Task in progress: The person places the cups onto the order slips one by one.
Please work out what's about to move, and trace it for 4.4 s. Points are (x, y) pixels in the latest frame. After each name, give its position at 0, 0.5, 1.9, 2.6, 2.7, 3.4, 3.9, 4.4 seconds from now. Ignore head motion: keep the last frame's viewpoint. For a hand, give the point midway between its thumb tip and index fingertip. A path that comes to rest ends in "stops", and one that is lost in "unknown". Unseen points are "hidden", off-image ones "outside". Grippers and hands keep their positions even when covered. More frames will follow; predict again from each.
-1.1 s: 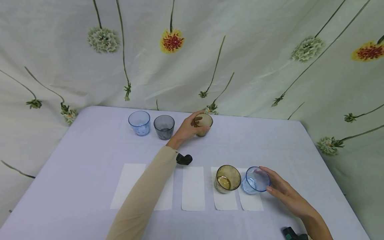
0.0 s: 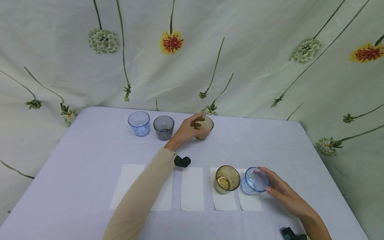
amber glass cup: (203, 128) (204, 131) (197, 154) (193, 166) (193, 167) (194, 172) (195, 175) (194, 176)
left hand: (200, 121) (200, 125) (195, 151) (191, 165) (191, 166) (192, 171) (193, 174) (193, 176)

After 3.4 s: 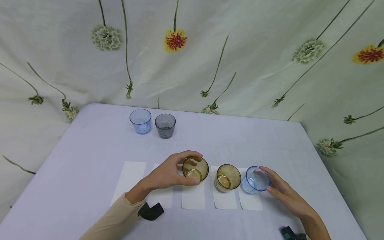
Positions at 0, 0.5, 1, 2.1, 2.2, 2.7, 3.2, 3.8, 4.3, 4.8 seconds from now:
left hand: (193, 169) (195, 172) (194, 174) (194, 175) (194, 176) (193, 171) (176, 146) (158, 126) (159, 123) (164, 121)

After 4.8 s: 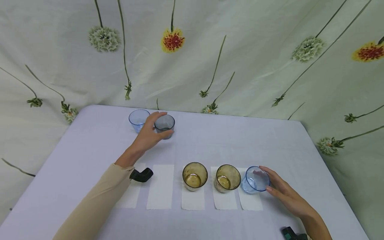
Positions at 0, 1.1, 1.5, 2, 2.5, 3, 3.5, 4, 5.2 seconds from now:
gray glass cup: (164, 127) (166, 126) (166, 126) (166, 127) (166, 127) (167, 127) (168, 130) (166, 135) (161, 157)
left hand: (163, 122) (164, 118) (164, 118) (163, 120) (163, 120) (163, 121) (166, 124) (166, 130) (162, 154)

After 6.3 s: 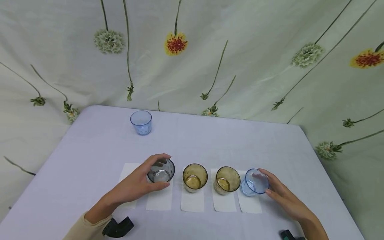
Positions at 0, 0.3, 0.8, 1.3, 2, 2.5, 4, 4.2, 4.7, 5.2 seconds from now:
left hand: (163, 169) (163, 170) (163, 170) (163, 171) (163, 173) (163, 173) (162, 175) (162, 174) (153, 161) (141, 143)

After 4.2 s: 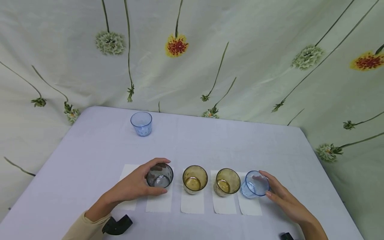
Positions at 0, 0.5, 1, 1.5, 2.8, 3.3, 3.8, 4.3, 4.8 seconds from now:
left hand: (162, 175) (154, 162) (142, 144) (133, 130) (134, 118) (137, 118) stops

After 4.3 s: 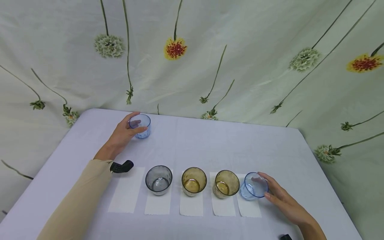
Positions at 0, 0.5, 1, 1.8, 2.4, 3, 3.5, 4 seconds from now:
blue glass cup: (140, 126) (140, 128) (137, 133) (130, 146) (124, 161) (123, 174) (122, 176) (124, 177)
left hand: (136, 119) (136, 122) (133, 127) (128, 140) (123, 156) (122, 169) (121, 171) (122, 172)

